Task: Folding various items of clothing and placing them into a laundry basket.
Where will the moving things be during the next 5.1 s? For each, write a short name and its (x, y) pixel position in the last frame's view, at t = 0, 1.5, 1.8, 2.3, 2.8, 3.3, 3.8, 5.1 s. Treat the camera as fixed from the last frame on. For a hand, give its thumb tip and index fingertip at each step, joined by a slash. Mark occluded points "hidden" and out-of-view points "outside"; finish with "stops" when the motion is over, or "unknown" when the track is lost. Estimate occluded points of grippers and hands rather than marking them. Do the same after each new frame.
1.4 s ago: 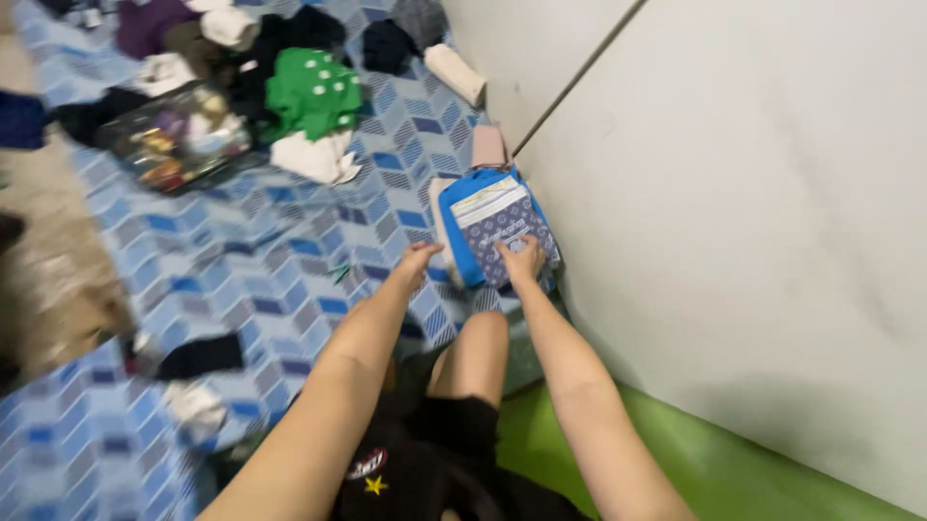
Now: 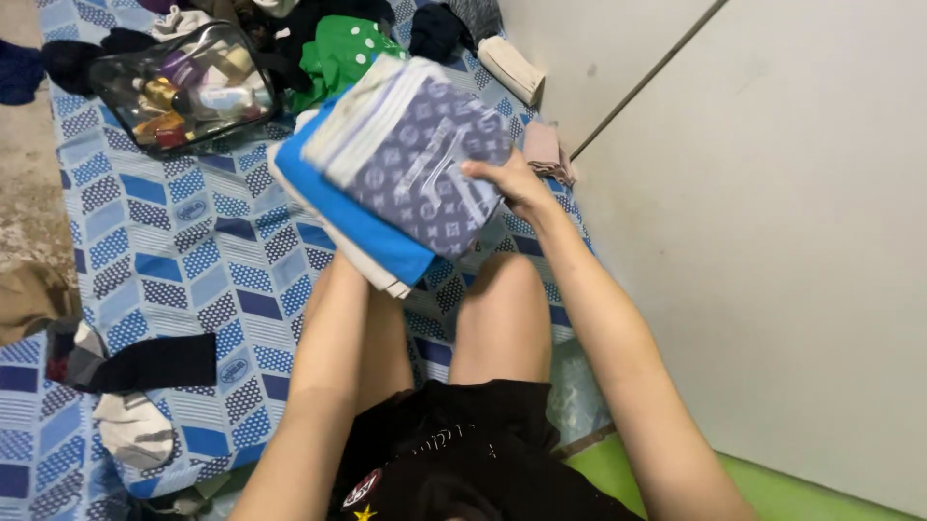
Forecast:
stack of folded clothes (purple patterned, blue, white): (394, 174) (439, 157) (439, 157) (439, 157) (439, 157) (439, 157) (439, 157) (426, 181)
small folded pink cloth: (545, 148) (555, 149) (529, 119) (470, 141) (435, 153) (439, 141) (443, 129) (423, 146)
rolled cream cloth: (511, 69) (511, 69) (511, 69) (511, 69) (537, 65) (503, 30) (479, 101) (462, 140)
left hand: (343, 189)/(381, 171) (351, 179)/(393, 169) (382, 148)/(362, 163) (463, 71)/(459, 63) (536, 76)/(525, 86) (510, 52)/(505, 61) (458, 106)/(437, 107) (397, 155)/(401, 160)
right hand: (468, 167)/(471, 144) (547, 134)/(545, 143) (533, 119)/(528, 127) (475, 118)/(484, 109) (541, 88)/(573, 66) (527, 59)/(532, 63) (483, 87)/(481, 82) (459, 122)/(456, 145)

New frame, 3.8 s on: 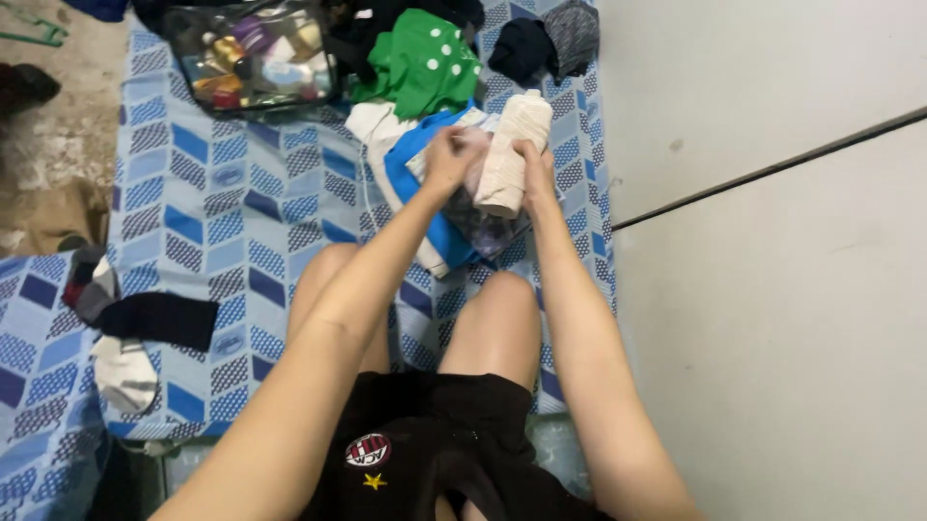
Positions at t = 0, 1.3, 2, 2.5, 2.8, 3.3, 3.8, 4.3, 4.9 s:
stack of folded clothes (purple patterned, blue, white): (456, 203) (434, 224) (302, 201) outside outside outside outside outside outside
small folded pink cloth: (475, 162) (447, 177) (324, 160) outside outside outside outside outside outside
rolled cream cloth: (513, 153) (483, 191) (355, 140) outside outside outside outside outside outside
left hand: (488, 153)/(468, 145) (404, 195)/(412, 194) (207, 139)/(259, 150) outside unknown
right hand: (521, 141)/(523, 132) (483, 172)/(479, 189) (331, 80)/(355, 94) outside unknown

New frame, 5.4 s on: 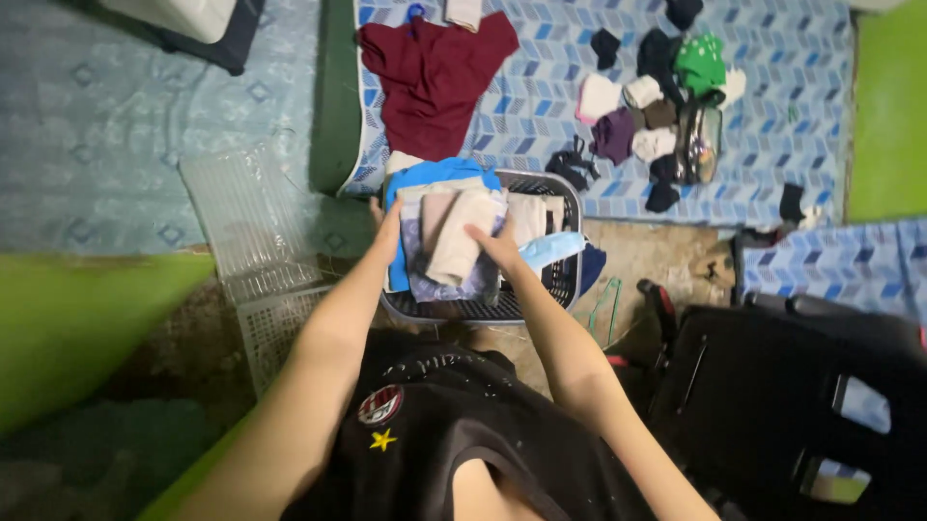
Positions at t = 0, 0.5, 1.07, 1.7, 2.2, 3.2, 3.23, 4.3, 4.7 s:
stack of folded clothes (purple patterned, blue, white): (442, 236) (449, 233) (450, 246) (492, 218) (492, 218) hidden hidden hidden hidden
rolled cream cloth: (462, 237) (463, 241) (465, 242) (501, 216) (501, 216) hidden hidden hidden hidden
light blue face mask: (552, 250) (552, 250) (552, 250) (580, 221) (590, 218) outside outside outside outside
left hand: (404, 200)/(385, 196) (469, 251)/(460, 198) (466, 252)/(460, 214) (489, 230)/(475, 192) (527, 239)/(533, 219) outside outside outside outside
right hand: (467, 227)/(507, 210) (460, 237)/(489, 210) (462, 241)/(495, 221) (534, 236)/(559, 229) (550, 231)/(565, 224) outside outside outside outside

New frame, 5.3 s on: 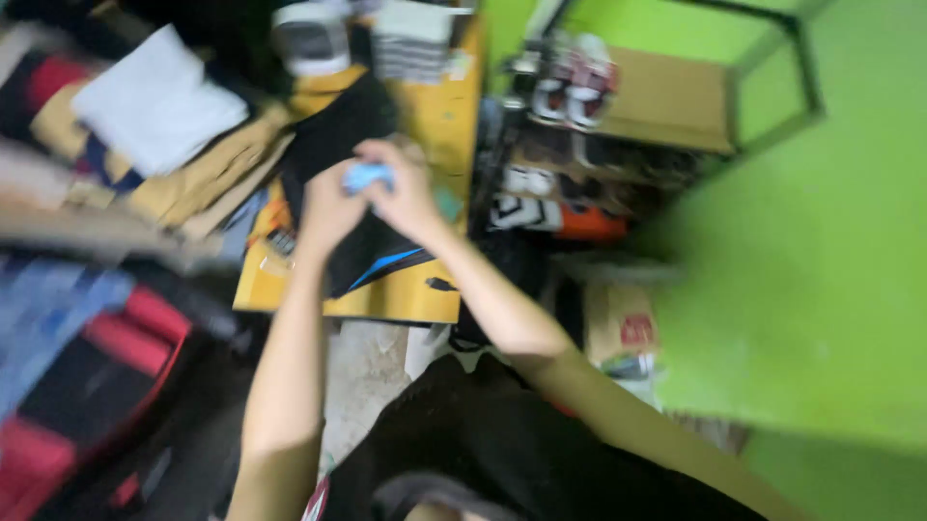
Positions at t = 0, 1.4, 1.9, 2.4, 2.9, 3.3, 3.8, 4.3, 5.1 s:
light blue face mask: (368, 178) (812, 328) (659, 291) (566, 186) (553, 179) (552, 180) (530, 175) (530, 175) hidden
left hand: (370, 186)/(367, 169) (853, 264)/(850, 270) (649, 228)/(652, 236) (568, 95)/(548, 101) (574, 100)/(571, 106) (549, 107)/(548, 115) (480, 159)/(484, 159) (352, 359)/(346, 352) outside
right hand: (368, 184)/(362, 151) (829, 292)/(831, 296) (673, 236)/(669, 246) (606, 139)/(599, 143) (583, 129)/(585, 147) (570, 144)/(577, 160) (553, 176)/(551, 185) (407, 327)/(400, 317) outside

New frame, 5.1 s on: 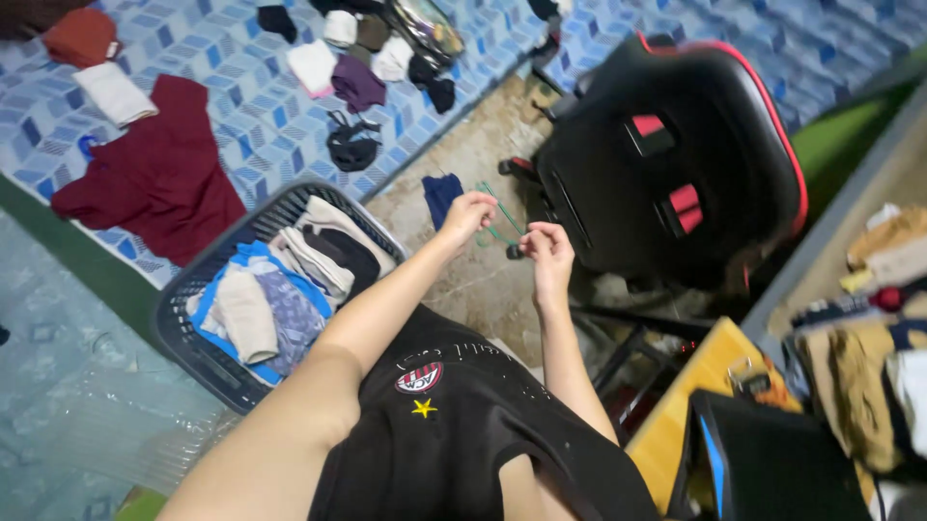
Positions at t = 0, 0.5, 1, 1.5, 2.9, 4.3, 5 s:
clear toiletry bag with black trim: (426, 26) (426, 26) (426, 26) (426, 26) (408, 45) (243, 240) (347, 396)
left hand: (490, 207)/(495, 204) (400, 145)/(404, 149) (384, 54)/(389, 53) (380, 39)/(383, 42) (408, 17)/(400, 17) (283, 245)/(280, 249) (370, 427)/(361, 438)
right hand: (535, 230)/(532, 226) (461, 122)/(457, 124) (416, 0)/(410, 4) outside/(413, 2) (418, 11)/(424, 24) (239, 184)/(261, 233) (321, 405)/(309, 378)

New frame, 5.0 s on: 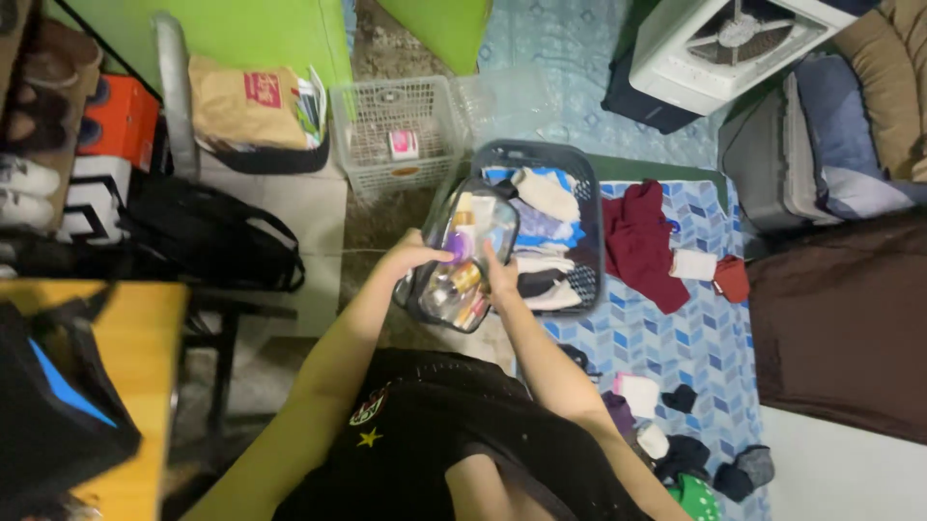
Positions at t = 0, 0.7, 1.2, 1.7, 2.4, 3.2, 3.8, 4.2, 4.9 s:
clear toiletry bag with black trim: (459, 256) (414, 105) (445, 55) (511, 31) outside outside outside outside outside
left hand: (450, 257)/(443, 243) (392, 87)/(389, 89) (432, 30)/(435, 31) outside outside outside outside outside (799, 138)/(799, 141)
right hand: (487, 243)/(501, 250) (439, 95)/(450, 104) (477, 59)/(490, 57) (527, 40)/(549, 34) outside outside outside outside (786, 147)/(785, 157)

